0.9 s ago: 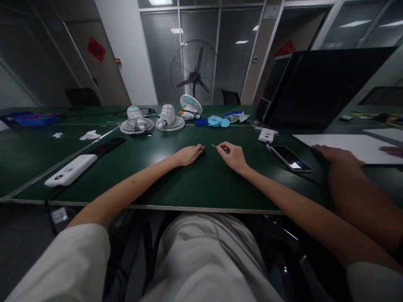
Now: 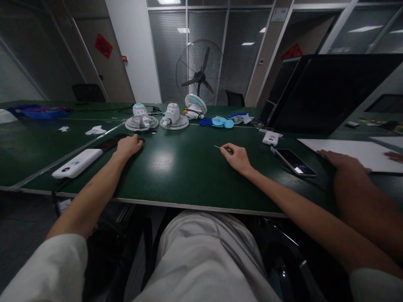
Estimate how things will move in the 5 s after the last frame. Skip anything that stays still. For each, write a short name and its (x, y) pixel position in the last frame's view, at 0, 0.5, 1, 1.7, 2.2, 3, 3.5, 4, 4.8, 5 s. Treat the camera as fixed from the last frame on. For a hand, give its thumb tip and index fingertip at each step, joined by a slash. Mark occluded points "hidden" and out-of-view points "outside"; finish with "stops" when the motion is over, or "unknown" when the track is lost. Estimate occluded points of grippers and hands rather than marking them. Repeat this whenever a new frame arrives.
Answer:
small black plastic part: (142, 141) (141, 141) (141, 141) (141, 141) (141, 141) (141, 141) (142, 141) (142, 140) (148, 140) (172, 146)
left hand: (142, 142)/(137, 142) (135, 143)/(136, 142) (135, 139)/(137, 136) (139, 138)/(139, 135) (138, 138)/(138, 135) (142, 137)/(142, 136) (143, 140)/(142, 138) (143, 140)/(142, 139) (149, 140)/(149, 140) (171, 147)/(173, 146)

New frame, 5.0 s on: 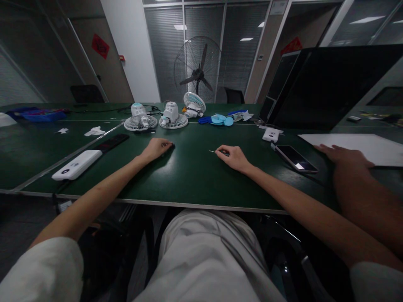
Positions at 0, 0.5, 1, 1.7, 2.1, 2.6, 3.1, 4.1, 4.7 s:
small black plastic part: (171, 146) (206, 155) (204, 156) (202, 156) (203, 155) (208, 155) (198, 149) (193, 146) (181, 145)
left hand: (171, 146)/(173, 146) (206, 159)/(212, 156) (202, 157)/(208, 156) (204, 157)/(205, 155) (204, 157)/(207, 149) (207, 159)/(210, 159) (197, 150)/(197, 150) (194, 149)/(197, 148) (179, 148)/(182, 146)

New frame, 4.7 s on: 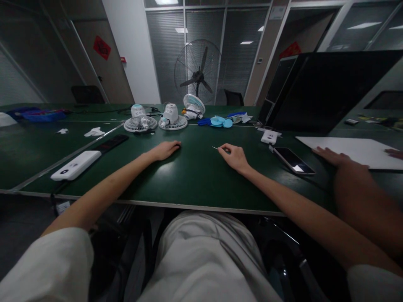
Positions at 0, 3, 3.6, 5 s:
small black plastic part: (179, 146) (138, 143) (140, 143) (192, 153)
left hand: (178, 149)/(181, 148) (139, 140)/(136, 140) (140, 142)/(139, 142) (195, 153)/(192, 152)
right hand: (219, 149)/(219, 151) (215, 155)/(216, 156) stops

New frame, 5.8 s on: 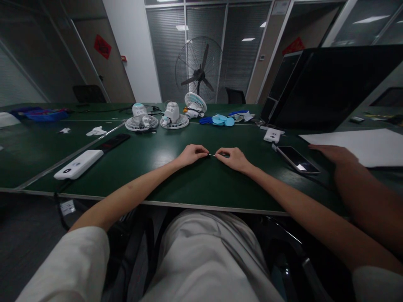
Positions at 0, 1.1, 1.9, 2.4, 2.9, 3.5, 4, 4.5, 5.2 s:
small black plastic part: (205, 155) (206, 157) (206, 157) (207, 156) (208, 156) (207, 155) (139, 141) (135, 141) (135, 141)
left hand: (207, 155)/(208, 154) (210, 161)/(212, 153) (207, 158)/(210, 156) (208, 158)/(211, 151) (209, 158)/(209, 155) (205, 158)/(207, 155) (141, 143)/(139, 141) (130, 143)/(132, 141) (130, 140)/(133, 138)

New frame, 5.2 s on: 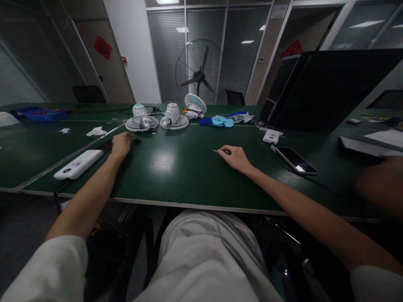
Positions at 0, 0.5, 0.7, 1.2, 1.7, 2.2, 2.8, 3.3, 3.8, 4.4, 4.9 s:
small black plastic part: (135, 142) (135, 142) (135, 142) (138, 141) (138, 141) (136, 141) (136, 141) (135, 141) (135, 140) (137, 140) (180, 148)
left hand: (130, 140)/(133, 138) (135, 139)/(134, 137) (139, 138)/(137, 137) (140, 141)/(139, 140) (139, 139)/(138, 139) (138, 139)/(136, 139) (137, 139)/(136, 139) (136, 140)/(135, 140) (136, 141)/(132, 141) (138, 140)/(136, 139) (180, 148)/(183, 146)

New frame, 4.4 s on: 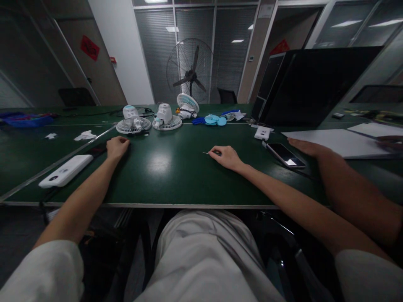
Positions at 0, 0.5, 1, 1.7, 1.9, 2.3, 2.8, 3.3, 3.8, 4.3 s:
small black plastic part: (128, 143) (172, 148) (200, 154) (200, 154) (199, 154) (200, 155) (200, 156) (201, 156) (203, 156) (204, 155)
left hand: (129, 143)/(127, 142) (173, 148)/(175, 147) (201, 155)/(205, 154) (201, 156)/(205, 152) (200, 156)/(202, 152) (199, 157)/(201, 155) (201, 157)/(202, 155) (201, 158)/(200, 156) (204, 160)/(206, 157) (204, 160)/(207, 157)

